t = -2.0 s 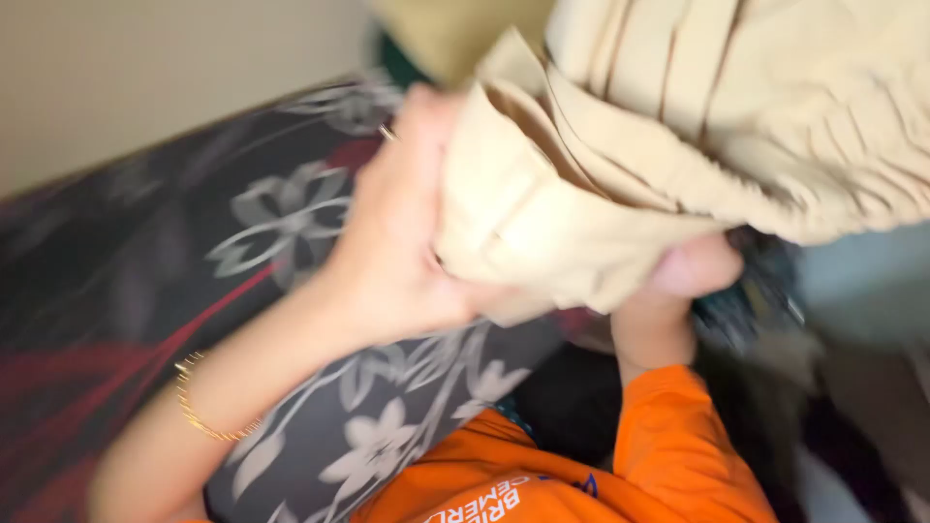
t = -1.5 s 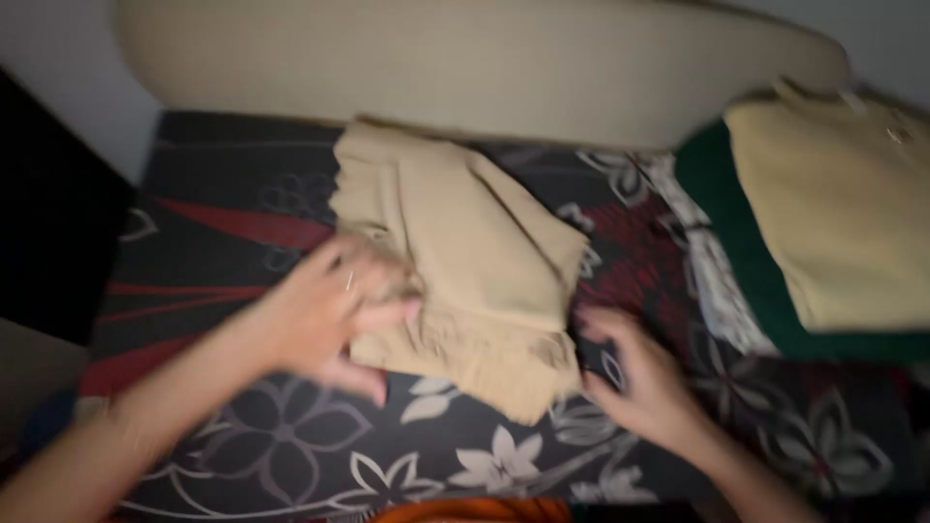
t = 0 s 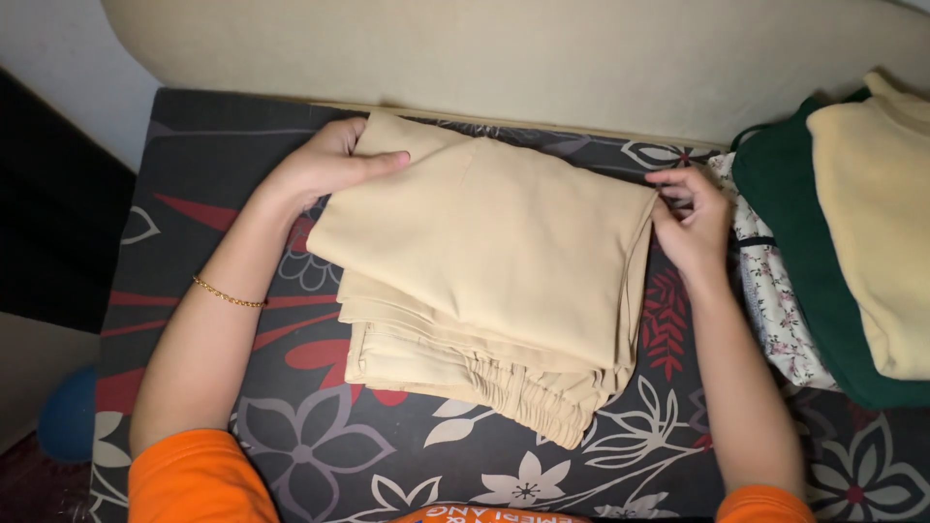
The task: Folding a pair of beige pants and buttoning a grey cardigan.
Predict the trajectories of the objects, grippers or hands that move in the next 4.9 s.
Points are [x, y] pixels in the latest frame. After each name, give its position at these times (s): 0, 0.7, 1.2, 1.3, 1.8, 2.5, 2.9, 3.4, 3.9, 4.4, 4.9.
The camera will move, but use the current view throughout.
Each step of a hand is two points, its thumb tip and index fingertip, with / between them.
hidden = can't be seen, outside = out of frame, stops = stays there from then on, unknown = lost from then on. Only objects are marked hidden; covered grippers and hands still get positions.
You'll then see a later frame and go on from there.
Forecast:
beige pants: [480, 269] [498, 260] [444, 237] [411, 252] [490, 311] [482, 335] [461, 297] [461, 285] [458, 292] [459, 269] [431, 275]
left hand: [404, 154]/[407, 149] [421, 141]/[410, 87] [334, 144]/[322, 94] [387, 149]/[385, 104] [542, 160]/[556, 123] [405, 218]/[359, 222] [415, 246]/[372, 196] [402, 257]/[408, 170] [371, 204]/[373, 206] [390, 209]/[356, 231] [346, 223]/[314, 241]
right hand: [652, 199]/[653, 177] [627, 202]/[645, 176] [645, 276]/[721, 205] [606, 312]/[676, 249] [647, 408]/[647, 373] [422, 285]/[421, 237] [491, 233]/[495, 233] [509, 239]/[507, 216] [508, 201]/[490, 149] [574, 198]/[574, 170] [491, 223]/[499, 167]

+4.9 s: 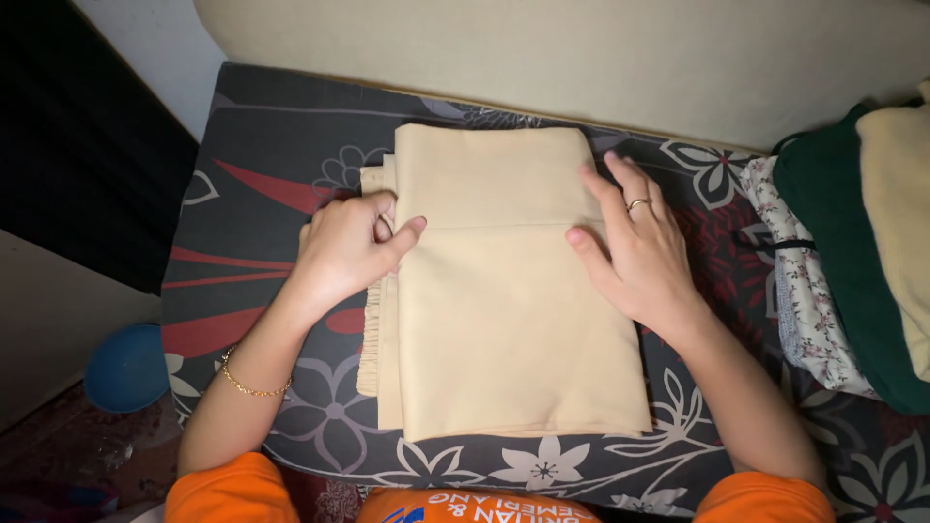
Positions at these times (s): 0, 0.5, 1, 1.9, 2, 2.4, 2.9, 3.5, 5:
beige pants: [506, 283] [503, 292] [505, 293] [593, 277] [596, 282] [507, 279] [516, 261] [500, 264] [476, 262]
left hand: [420, 225]/[387, 241] [422, 239]/[390, 230] [490, 223]/[460, 232] [443, 251]/[390, 205] [435, 245]/[395, 194] [330, 212]/[295, 175] [353, 221]/[311, 221] [345, 221]/[315, 188] [324, 235]/[294, 206]
right hand: [572, 234]/[585, 175] [540, 269]/[559, 197] [528, 259]/[523, 180] [744, 212]/[719, 154] [757, 212]/[737, 156] [709, 277]/[716, 220] [704, 301]/[733, 234] [690, 348]/[690, 309] [611, 374]/[610, 328]

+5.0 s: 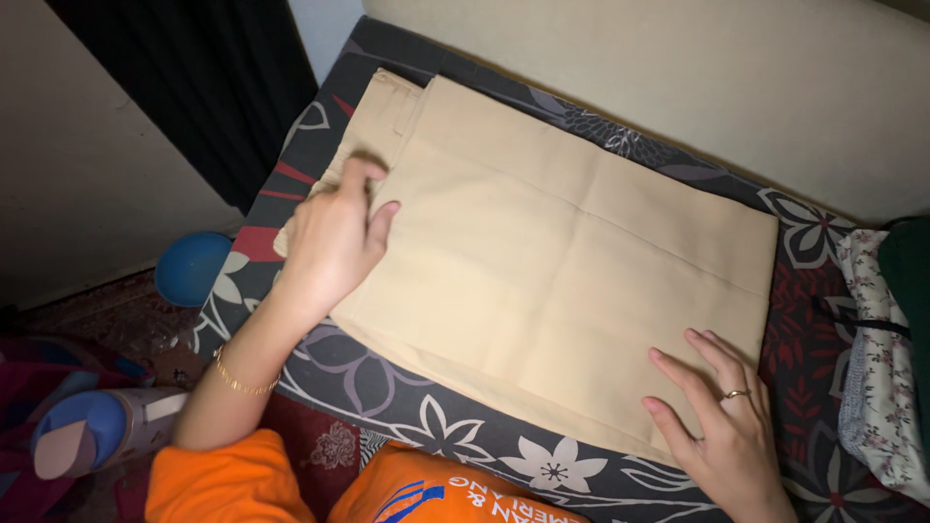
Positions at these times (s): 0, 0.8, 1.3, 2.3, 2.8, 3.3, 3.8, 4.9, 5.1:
left hand: [394, 206]/[372, 172] [494, 231]/[468, 127] [501, 226]/[500, 149] [505, 226]/[503, 145] [500, 234]/[499, 154] [502, 229]/[499, 148] stops
right hand: [649, 400]/[658, 354] [644, 316]/[667, 237] [617, 251]/[626, 196] [560, 145]/[581, 142] [539, 115]/[564, 130] [527, 114]/[551, 130] [539, 105]/[541, 109] [523, 135]/[528, 142] [531, 134]/[530, 139]

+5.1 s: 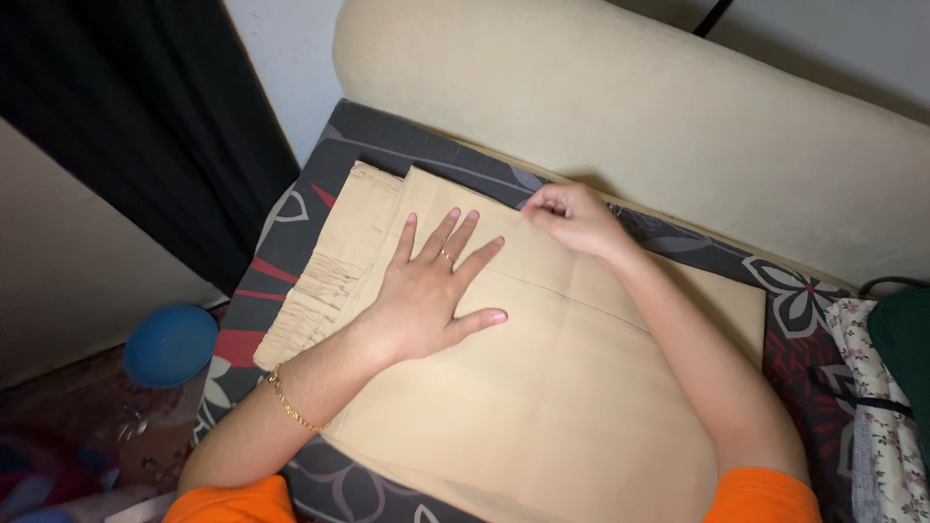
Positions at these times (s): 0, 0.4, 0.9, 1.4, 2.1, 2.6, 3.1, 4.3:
beige pants: [516, 356] [544, 359] [540, 351] [523, 343] [517, 318] [527, 312] [539, 321] [562, 344]
left hand: [502, 317]/[494, 234] [442, 258]/[389, 249] [404, 235]/[376, 221] [384, 242]/[350, 228] [383, 233]/[345, 205] [380, 242]/[335, 212] [537, 321]/[519, 215] [556, 328]/[561, 242]
right hand: [526, 216]/[525, 220] [654, 243]/[660, 215] [700, 316]/[712, 282] [679, 354]/[697, 295] [647, 405]/[686, 332] [640, 439]/[676, 364] [752, 406]/[778, 374] [771, 326]/[769, 320]

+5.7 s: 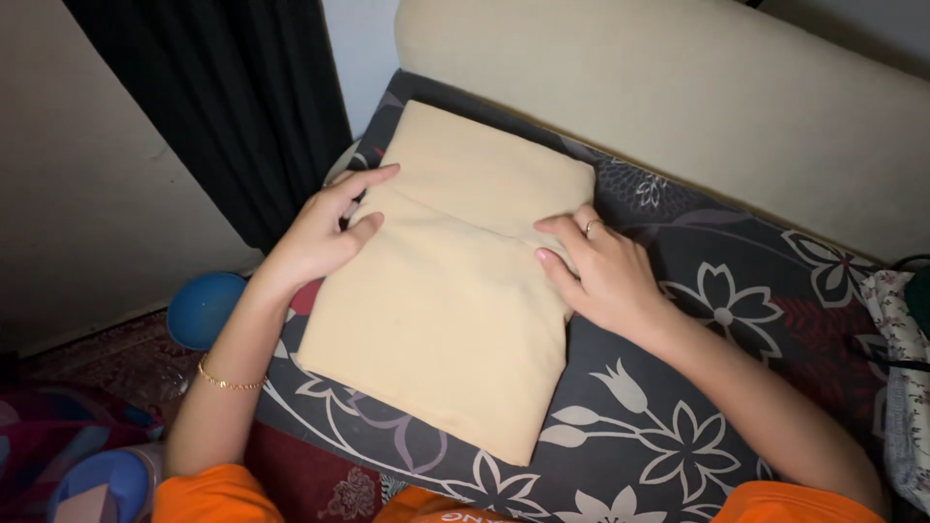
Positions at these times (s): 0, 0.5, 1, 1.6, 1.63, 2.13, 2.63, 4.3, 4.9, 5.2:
beige pants: [450, 276] [449, 279] [453, 274] [460, 273] [461, 274] [477, 318] [514, 311] outside outside outside
left hand: [380, 218]/[398, 169] [380, 212]/[406, 167] [383, 207]/[367, 153] [379, 236]/[363, 236] [379, 238]/[365, 238] [416, 349]/[439, 371] [512, 403]/[533, 418] outside outside outside
right hand: [542, 255]/[542, 228] [517, 249]/[523, 191] [548, 271]/[552, 207] [594, 298]/[590, 253] [594, 297]/[589, 253] [632, 374]/[628, 376] [655, 375]/[595, 363] outside outside outside

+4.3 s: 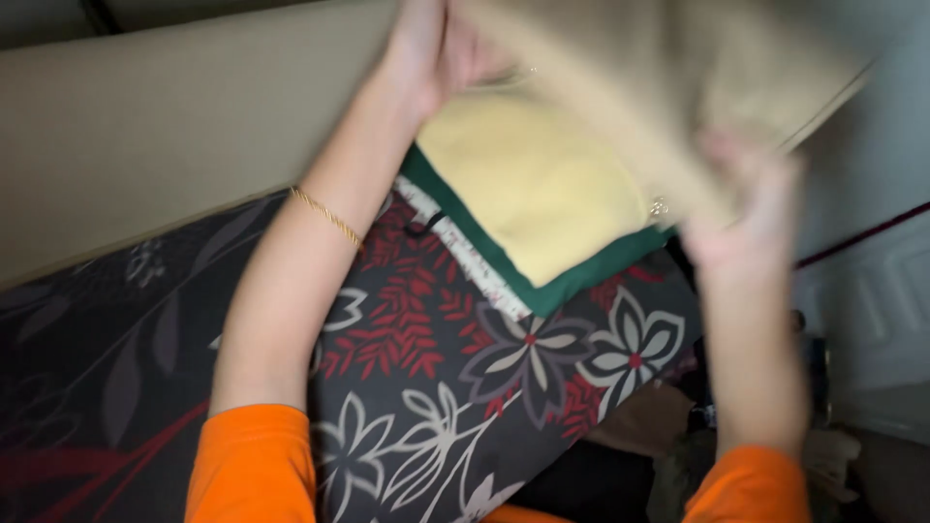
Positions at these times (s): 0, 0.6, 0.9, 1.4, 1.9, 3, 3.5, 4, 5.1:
beige pants: [683, 87] [615, 115] [614, 138] [625, 141] [538, 120] stops
grey cardigan: hidden hidden hidden hidden hidden [789, 510] [779, 502] [793, 462] [258, 222]
left hand: outside/[507, 1] [491, 26]/[528, 31] [498, 44]/[519, 49] [516, 77]/[455, 57] [651, 400]/[648, 321] [670, 480]/[728, 442] [680, 489]/[738, 449] [759, 455]/[791, 363] [194, 268]/[157, 193]
right hand: [698, 143]/[687, 121] [673, 207]/[686, 141] [644, 254]/[686, 182] [621, 329]/[640, 262] [715, 426]/[719, 405] [729, 481]/[758, 478] [760, 491]/[791, 497] [781, 445]/[783, 432] [269, 166]/[244, 149]

